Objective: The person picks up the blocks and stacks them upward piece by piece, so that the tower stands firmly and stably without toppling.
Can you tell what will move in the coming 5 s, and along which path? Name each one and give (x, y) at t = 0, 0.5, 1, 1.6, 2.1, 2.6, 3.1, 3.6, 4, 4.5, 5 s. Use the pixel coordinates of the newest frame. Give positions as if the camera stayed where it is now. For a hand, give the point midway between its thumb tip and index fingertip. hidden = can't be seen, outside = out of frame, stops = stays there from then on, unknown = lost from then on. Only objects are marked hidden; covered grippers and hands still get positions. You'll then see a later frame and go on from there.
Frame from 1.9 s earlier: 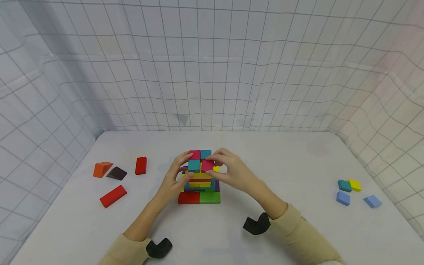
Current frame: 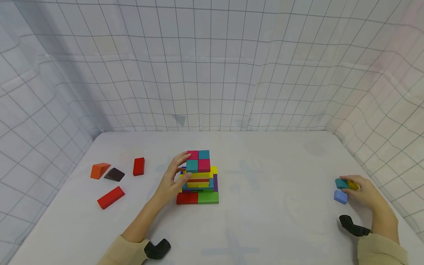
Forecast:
teal square block: (342, 183) (304, 158) (214, 150) (193, 153) stops
light blue square block: (341, 197) (341, 197) (341, 197) (341, 197) (341, 197) (341, 197) (340, 196) (270, 158) (217, 150) (204, 153) (204, 152)
right hand: (333, 182) (296, 160) (208, 151) (186, 154) (216, 144) (310, 174) (330, 195) (264, 161) (212, 152) (198, 153) (229, 141)

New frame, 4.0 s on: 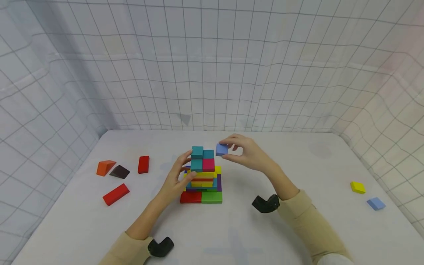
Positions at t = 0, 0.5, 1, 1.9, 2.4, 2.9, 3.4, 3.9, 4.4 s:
light blue square block: (222, 150) (209, 152) stops
yellow square block: (358, 188) (358, 188) (358, 188) (358, 187) (295, 158) (215, 158) (197, 161) stops
right hand: (216, 152) (202, 153) (234, 141) (349, 186) (289, 160) (211, 160) (191, 164) (191, 164) (248, 151)

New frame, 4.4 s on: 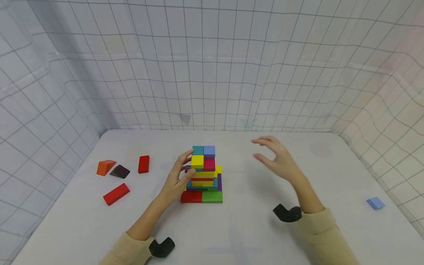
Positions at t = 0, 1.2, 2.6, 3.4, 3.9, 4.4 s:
light blue square block: (376, 203) (368, 200) (215, 162) (209, 161) stops
left hand: (187, 160) (187, 161) (187, 160) (187, 160) (187, 160) (153, 152)
right hand: (248, 150) (356, 198) (209, 165) (201, 160) stops

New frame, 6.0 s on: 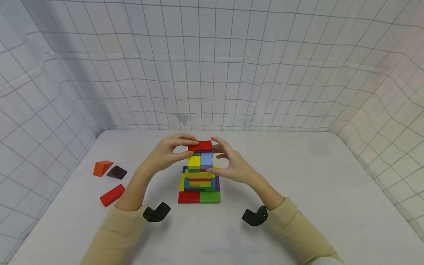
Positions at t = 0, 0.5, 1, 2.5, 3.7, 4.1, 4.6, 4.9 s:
red rectangular block: (112, 195) (112, 195) (112, 195) (165, 162) (199, 158) stops
left hand: (189, 149) (189, 150) (145, 164) (156, 165) (192, 162) (189, 160) (125, 163) (110, 174)

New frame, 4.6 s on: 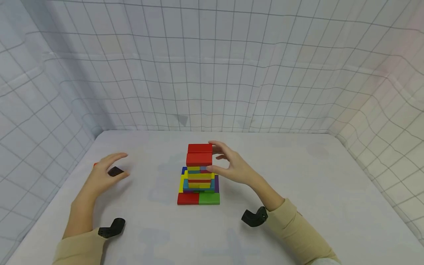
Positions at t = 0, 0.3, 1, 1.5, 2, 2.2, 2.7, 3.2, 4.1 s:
dark brown triangular block: (116, 172) (116, 174) (157, 142) (198, 143) stops
orange triangular block: (101, 169) (101, 169) (101, 169) (101, 169) (101, 169) (101, 169) (101, 169) (101, 168) (159, 145)
left hand: (124, 164) (109, 175) (150, 144) (193, 142) (196, 144) (196, 144) (144, 144) (96, 165) (145, 148)

